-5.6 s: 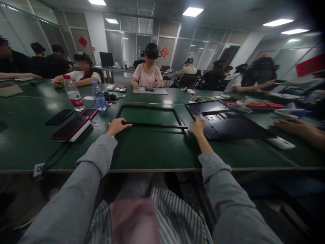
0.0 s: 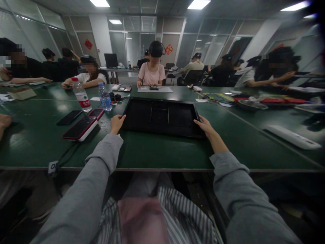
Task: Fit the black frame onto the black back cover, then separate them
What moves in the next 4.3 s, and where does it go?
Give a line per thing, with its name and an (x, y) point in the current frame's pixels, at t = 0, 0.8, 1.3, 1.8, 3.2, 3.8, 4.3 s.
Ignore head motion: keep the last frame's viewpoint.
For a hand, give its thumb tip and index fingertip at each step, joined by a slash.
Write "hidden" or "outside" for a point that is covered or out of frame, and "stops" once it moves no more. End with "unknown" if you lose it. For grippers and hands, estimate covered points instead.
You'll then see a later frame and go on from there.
black rectangular frame: (160, 117) (178, 112) (226, 115) (237, 105) (156, 119) (155, 119) (159, 118)
black back cover: (160, 118) (177, 113) (226, 116) (233, 118) stops
left hand: (125, 116)/(123, 118) (121, 116)/(121, 114) (118, 117)/(120, 114) (119, 117)/(121, 114) (122, 120)/(122, 119) (130, 119)/(126, 116) (141, 129)/(135, 126)
right hand: (192, 119)/(195, 114) (210, 121)/(211, 116) (238, 134)/(260, 135) (227, 117)/(249, 107) (189, 125)/(188, 119) (191, 124)/(190, 118) (196, 124)/(195, 118)

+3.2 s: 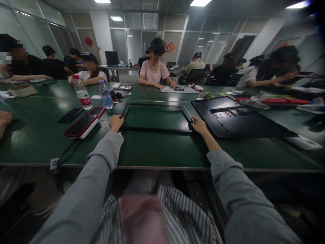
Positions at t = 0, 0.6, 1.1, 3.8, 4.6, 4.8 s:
black rectangular frame: (156, 117) (156, 117) (160, 117) (160, 78) (160, 111) (160, 114)
black back cover: (234, 118) (234, 118) (234, 118) (175, 113) (160, 115) (160, 115)
left hand: (123, 118)/(123, 117) (131, 117)/(127, 114) (141, 128)/(136, 125) (131, 109)/(126, 109) (137, 126)/(133, 124) (138, 130)/(133, 127)
right hand: (190, 124)/(189, 118) (192, 123)/(191, 117) (197, 123)/(196, 117) (202, 118)/(204, 110) (195, 116)/(196, 109) (197, 119)/(198, 112)

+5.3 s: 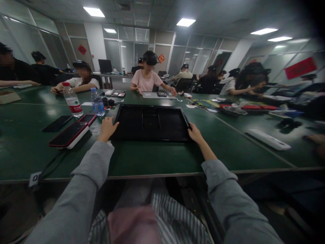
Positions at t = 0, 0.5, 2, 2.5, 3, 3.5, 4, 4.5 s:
black rectangular frame: (151, 123) (150, 122) (203, 120) (218, 122) (227, 113) (178, 102) (152, 115) (148, 122)
black back cover: (151, 123) (150, 123) (203, 121) (218, 123) stops
left hand: (119, 124)/(116, 120) (115, 124)/(114, 126) (111, 123)/(111, 124) (111, 122)/(110, 127) (113, 123)/(112, 128) (114, 121)/(113, 120) (114, 121)/(115, 120) (115, 125)/(113, 125)
right hand: (186, 128)/(186, 122) (183, 126)/(184, 121) (218, 133)/(230, 129) (225, 134)/(243, 131) (225, 130)/(248, 125) (201, 117)/(210, 107) (186, 122)/(189, 116) (181, 128)/(180, 122)

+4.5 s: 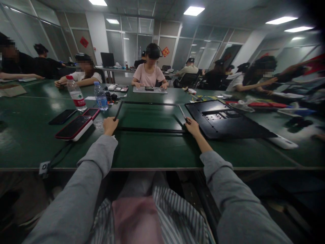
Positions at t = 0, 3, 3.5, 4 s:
black rectangular frame: (151, 117) (162, 98) (159, 110) (160, 113)
black back cover: (223, 120) hidden (160, 113) (160, 113)
left hand: (118, 120)/(116, 119) (131, 118)/(124, 118) (136, 121)/(132, 119) (137, 122)/(135, 120)

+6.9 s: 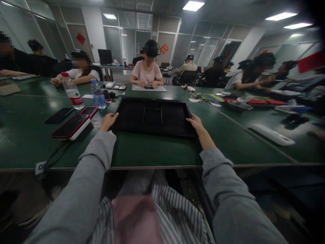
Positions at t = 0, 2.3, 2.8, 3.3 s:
black rectangular frame: (153, 117) (176, 95) (154, 108) (150, 115)
black back cover: (153, 117) (224, 118) stops
left hand: (117, 114)/(116, 117) (113, 110)/(110, 107) (117, 112)/(117, 113) unknown
right hand: (186, 119)/(186, 113) (201, 110)/(212, 99) (189, 116)/(193, 109) (184, 122)/(184, 117)

